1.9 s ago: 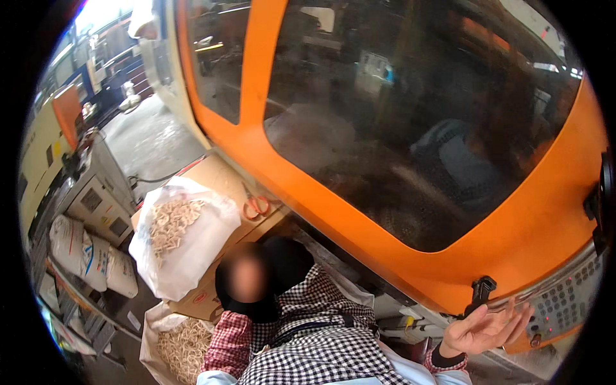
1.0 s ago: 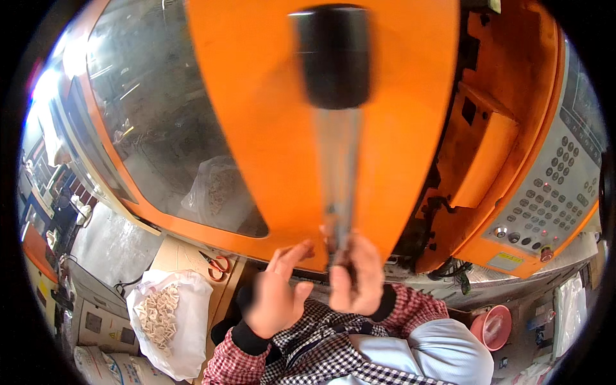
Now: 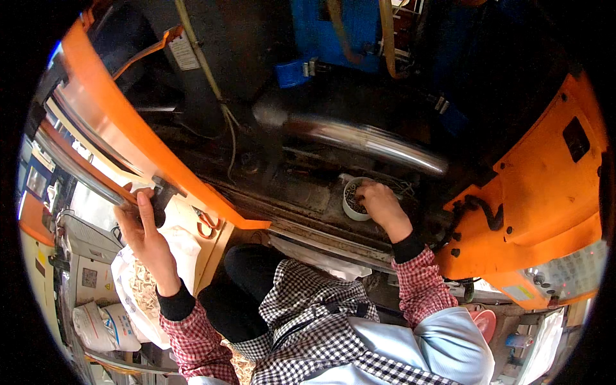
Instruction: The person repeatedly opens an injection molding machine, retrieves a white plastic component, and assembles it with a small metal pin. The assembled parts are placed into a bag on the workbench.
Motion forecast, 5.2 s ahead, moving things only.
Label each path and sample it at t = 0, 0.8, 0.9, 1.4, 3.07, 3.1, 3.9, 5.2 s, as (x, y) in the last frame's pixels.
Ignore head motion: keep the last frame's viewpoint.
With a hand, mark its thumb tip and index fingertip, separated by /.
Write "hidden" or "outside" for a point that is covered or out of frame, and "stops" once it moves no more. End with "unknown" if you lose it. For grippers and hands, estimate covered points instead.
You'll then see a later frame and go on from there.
orange sliding machine door: (125, 144) (80, 102) stops
white plastic runner with discs: hidden outside outside (336, 3) (177, 276) stops
bunch of small metal pins: (359, 198) (312, 206) (304, 206) (261, 285) (243, 263) (245, 257) (275, 245) (262, 207)
left hand: (138, 196)/(136, 185) (305, 194)/(316, 192) (298, 194)/(307, 188) (255, 271)/(266, 267) (229, 253)/(244, 270) (235, 246)/(250, 266) (269, 227)/(285, 224) (253, 191)/(272, 193)
right hand: (364, 201)/(360, 194) (326, 206)/(318, 195) (312, 149)/(308, 143) (356, 0)/(354, 5) (247, 261)/(243, 255) (253, 254)/(249, 248) (333, 28)/(336, 22) (264, 112)/(261, 104)

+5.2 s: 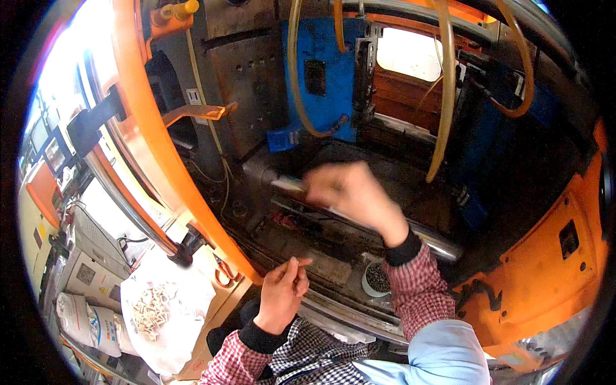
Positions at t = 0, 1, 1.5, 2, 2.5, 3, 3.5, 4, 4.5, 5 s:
bunch of small metal pins: (297, 274) (307, 296) (305, 296) (299, 295) (295, 278) (298, 296) (299, 293) (300, 295) (290, 273) (292, 268)
left hand: (293, 259)/(309, 263) (301, 282)/(316, 281) (301, 279)/(315, 283) (295, 278)/(307, 280) (285, 260)/(306, 268) (291, 272)/(309, 283) (294, 273)/(307, 285) (297, 281)/(309, 278) (274, 265)/(293, 269) (278, 262)/(300, 269)
right hand: (318, 191)/(315, 182) (378, 88)/(381, 90) (375, 94)/(377, 89) (369, 102)/(370, 102) (301, 271)/(300, 261) (384, 82)/(387, 82) (381, 69)/(384, 69) (373, 82)/(375, 73) (293, 283)/(291, 268) (303, 262)/(298, 254)

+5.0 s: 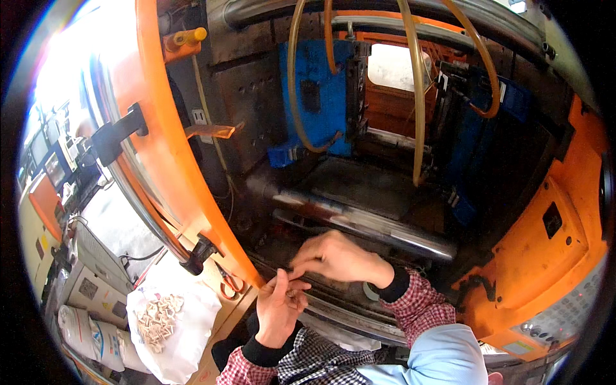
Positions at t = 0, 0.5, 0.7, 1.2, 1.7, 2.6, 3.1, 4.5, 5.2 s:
orange sliding machine door: (166, 159) (166, 159) (166, 159) (166, 159) (166, 159) (166, 159) (166, 159) (188, 166) (286, 252)
left hand: (277, 270)/(299, 276) (269, 304)/(286, 305) (267, 307)/(286, 312) (275, 305)/(292, 312) (284, 309)/(300, 317) (286, 316)/(300, 326) (287, 318)/(300, 329) (230, 271)/(230, 271) (493, 353)/(495, 322)
right hand: (300, 267)/(295, 261) (369, 75)/(372, 75) (362, 71)/(365, 72) (361, 73)/(362, 71) (364, 86)/(360, 74) (364, 111)/(360, 102) (365, 123)/(363, 122) (262, 371)/(273, 365) (309, 368)/(307, 364)

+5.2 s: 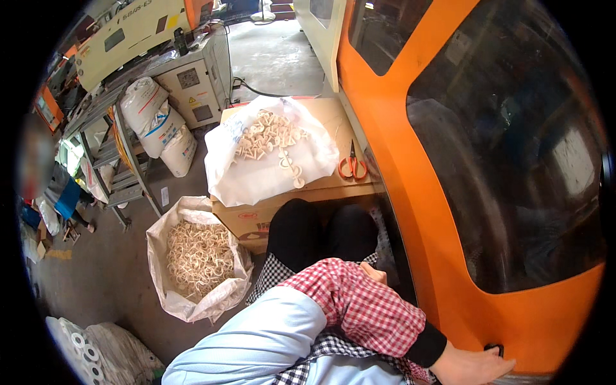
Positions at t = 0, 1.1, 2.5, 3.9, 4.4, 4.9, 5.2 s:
orange sliding machine door: (472, 183) (439, 128) stops
white plastic runner with discs: (291, 166) (288, 165) (260, 211) (266, 210) (260, 194) (278, 207) (280, 212)
left hand: outside/(504, 369) (311, 241)/(318, 248) (268, 219)/(272, 219) (271, 225)/(279, 226) (260, 210)/(262, 208) (272, 220)/(271, 217) (269, 225)/(268, 220)
right hand: (344, 283)/(347, 279) (287, 155)/(292, 153) (295, 231)/(289, 211) (282, 228)/(279, 220) (286, 153)/(288, 156) (277, 190)/(267, 183) (284, 199)/(276, 185)

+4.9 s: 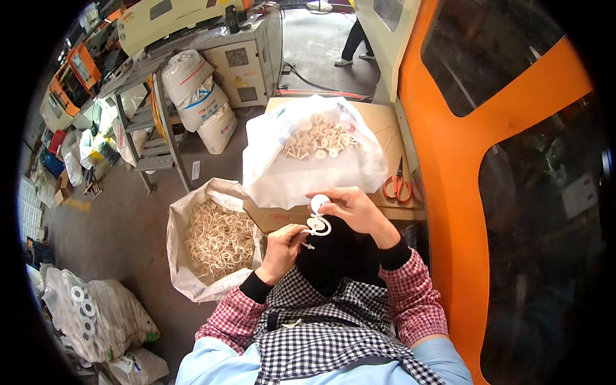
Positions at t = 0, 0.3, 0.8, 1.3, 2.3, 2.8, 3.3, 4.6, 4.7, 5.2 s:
white plastic runner with discs: (317, 224) (318, 228) (307, 225) (283, 221) (293, 215) (290, 231) (290, 227) hidden hidden hidden
left hand: (307, 234)/(306, 230) (303, 237)/(302, 232) (283, 230)/(280, 223) (286, 229)/(293, 230) (292, 225)/(296, 230) (291, 237)/(296, 244) (297, 238)/(301, 244) (341, 259)/(337, 240) (356, 267)/(357, 248) (352, 269)/(360, 253)
right hand: (320, 208)/(311, 197) (325, 217)/(320, 200) (307, 233)/(311, 218) (315, 229)/(319, 228) (300, 228)/(296, 222) (304, 247)/(301, 239) (314, 243)/(313, 253) (357, 207)/(365, 220) (356, 206)/(363, 221) (340, 234)/(336, 209)

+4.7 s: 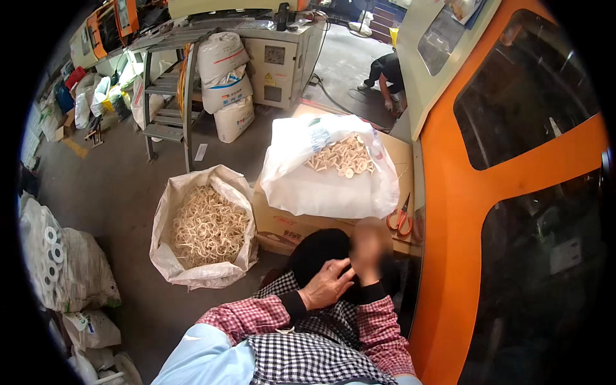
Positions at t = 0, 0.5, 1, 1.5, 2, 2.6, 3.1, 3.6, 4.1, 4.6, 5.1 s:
orange sliding machine door: (502, 217) (502, 217) (502, 217) (502, 217) (502, 217) (502, 217) (502, 217) (502, 217) (502, 217) (559, 235) (520, 122)
left hand: (349, 285)/(356, 268) (344, 287)/(356, 274) (356, 290)/(356, 284) (355, 263)/(352, 259) (351, 257)/(348, 254) (354, 290)/(351, 286) (346, 292)/(350, 285) (340, 294)/(344, 292) (366, 298)/(372, 288) (465, 376)/(491, 363) (500, 244)/(489, 245)
right hand: (363, 228)/(364, 244) (340, 251)/(344, 227) (358, 229)/(363, 238) (357, 229)/(364, 239) (356, 227)/(362, 240) (359, 229)/(362, 231) (384, 250)/(384, 242) unknown

